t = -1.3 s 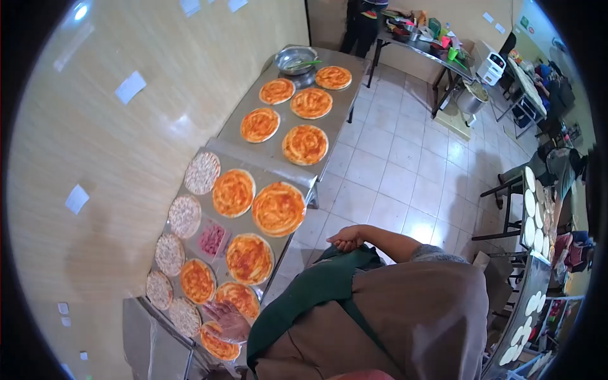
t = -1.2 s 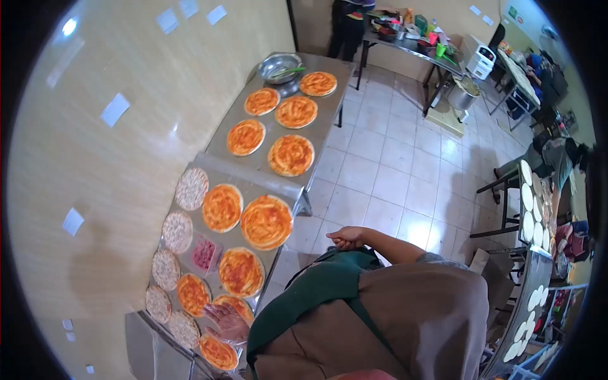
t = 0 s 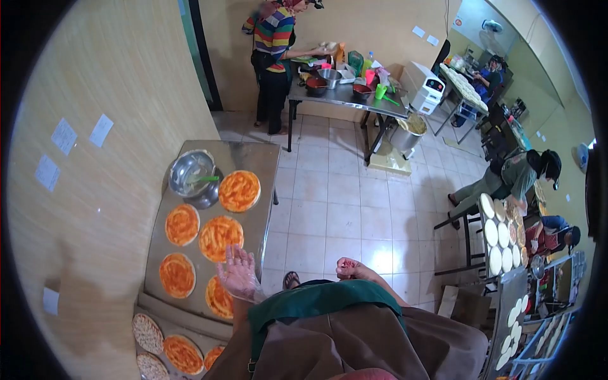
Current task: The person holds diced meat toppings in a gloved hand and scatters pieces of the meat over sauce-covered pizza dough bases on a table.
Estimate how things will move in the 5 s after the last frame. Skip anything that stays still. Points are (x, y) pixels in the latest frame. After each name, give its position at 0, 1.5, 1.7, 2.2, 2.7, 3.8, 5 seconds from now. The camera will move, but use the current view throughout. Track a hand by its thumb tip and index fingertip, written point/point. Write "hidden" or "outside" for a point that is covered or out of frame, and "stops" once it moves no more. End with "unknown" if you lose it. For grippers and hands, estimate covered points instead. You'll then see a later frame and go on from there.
left hand: (216, 262)/(228, 246) (313, 89)/(321, 89) (322, 70)/(330, 72) (319, 72)/(323, 70) (340, 76)/(338, 74) unknown
right hand: (338, 269)/(342, 267) (381, 125)/(380, 127) (381, 123)/(379, 124) (370, 74)/(370, 75) (372, 55)/(374, 60) stops

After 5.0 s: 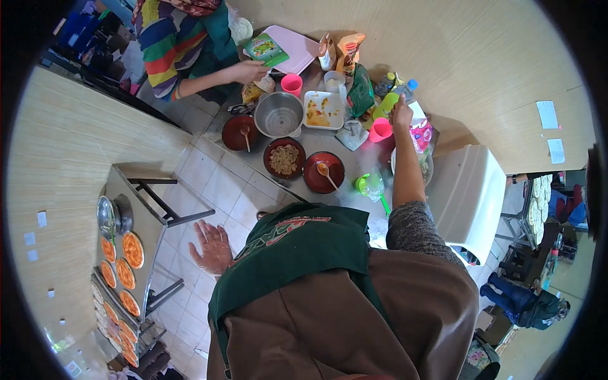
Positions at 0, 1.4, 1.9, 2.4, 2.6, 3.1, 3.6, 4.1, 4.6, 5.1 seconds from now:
handful of diced pink meat: hidden (177, 254) (149, 329) (159, 362) (156, 374) outside outside outside outside (119, 370)
left hand: (189, 244)/(196, 223) (164, 248)/(163, 227) (143, 333)/(136, 323) (159, 366)/(152, 363) (157, 379)/(152, 376) outside outside outside outside (117, 370)/(114, 366)
right hand: (403, 94)/(398, 109) (159, 229)/(167, 255) (125, 344)/(121, 340) (121, 343)/(132, 349) (149, 324)/(156, 322) (142, 325)/(142, 318) (132, 355)/(133, 351) (112, 358)/(110, 354) (125, 372)/(125, 372) (115, 369)/(114, 368)

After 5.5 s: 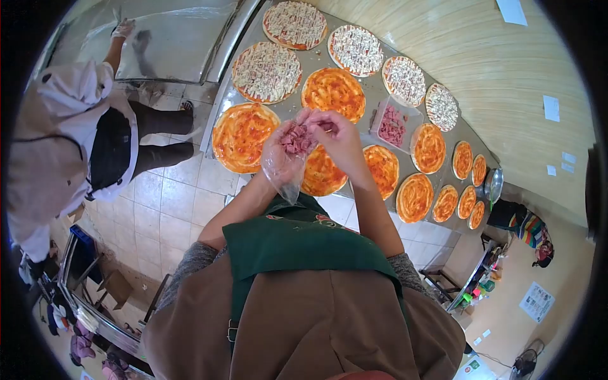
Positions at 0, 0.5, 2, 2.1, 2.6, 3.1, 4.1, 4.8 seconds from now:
handful of diced pink meat: (297, 140) (303, 122) (255, 129) (254, 129) (246, 132) (242, 134) (249, 132) (255, 134)
left hand: (288, 122)/(308, 111) (294, 107)/(311, 97) (242, 115)/(258, 102) (241, 116)/(257, 103) (232, 119)/(247, 106) (226, 120)/(242, 107) (234, 118)/(251, 105) (240, 119)/(258, 108)
right hand: (313, 129)/(311, 121) (328, 100)/(320, 95) (309, 87)/(311, 90) (309, 90)/(312, 94) (311, 92)/(315, 94) (314, 94)/(315, 95) (318, 112)/(326, 115) (332, 115)/(337, 118)

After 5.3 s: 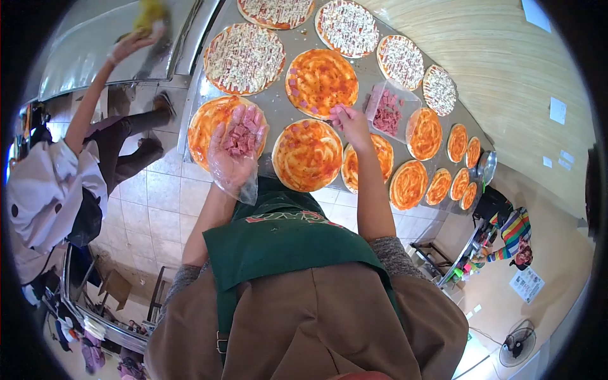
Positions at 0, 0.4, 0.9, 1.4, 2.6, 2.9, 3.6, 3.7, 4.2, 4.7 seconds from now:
right hand: (337, 109)/(332, 111) (332, 112)/(328, 120) (336, 108)/(335, 117) (342, 110)/(348, 120) (356, 98)/(358, 98) (352, 101)/(356, 101) (361, 92)/(361, 90) (357, 89)/(358, 88) (361, 78)/(361, 73) (355, 73)/(361, 75)

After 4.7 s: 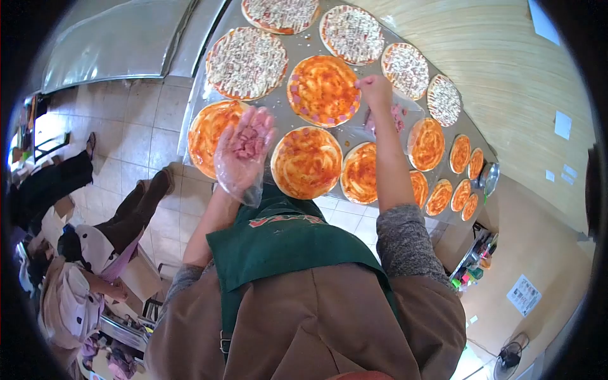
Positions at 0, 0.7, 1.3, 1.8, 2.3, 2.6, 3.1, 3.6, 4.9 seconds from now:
handful of diced pink meat: (247, 144) (272, 127) (272, 131) (259, 130) (258, 130) (255, 131) (249, 132) (241, 134) (231, 133)
left hand: (230, 125)/(253, 110) (261, 110)/(282, 92) (262, 114)/(283, 101) (246, 113)/(267, 99) (243, 111)/(265, 98) (240, 113)/(261, 100) (233, 115)/(256, 100) (225, 117)/(248, 100) (214, 118)/(235, 101)
right hand: (359, 81)/(364, 83) (292, 133)/(288, 116) (366, 89)/(358, 80) (352, 76)/(355, 78) (352, 67)/(350, 63) (350, 62)/(350, 60) (336, 61)/(336, 58) stops

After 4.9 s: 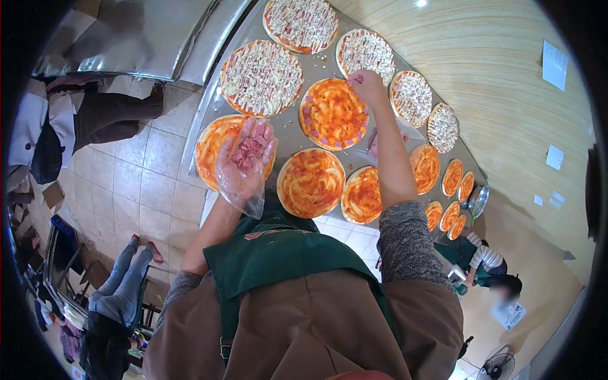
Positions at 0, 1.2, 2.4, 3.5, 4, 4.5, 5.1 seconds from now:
handful of diced pink meat: (248, 153) (245, 154) (236, 157) (239, 157) (236, 157) stops
left hand: (231, 136)/(253, 120) (228, 138)/(251, 121) (217, 143)/(239, 125) (218, 143)/(240, 126) (214, 144)/(236, 125) stops
right hand: (351, 82)/(350, 81) (349, 84)/(348, 81) (335, 84)/(337, 81) (329, 79)/(329, 79) (321, 85)/(320, 83) (325, 85)/(325, 81) (318, 111)/(320, 110)

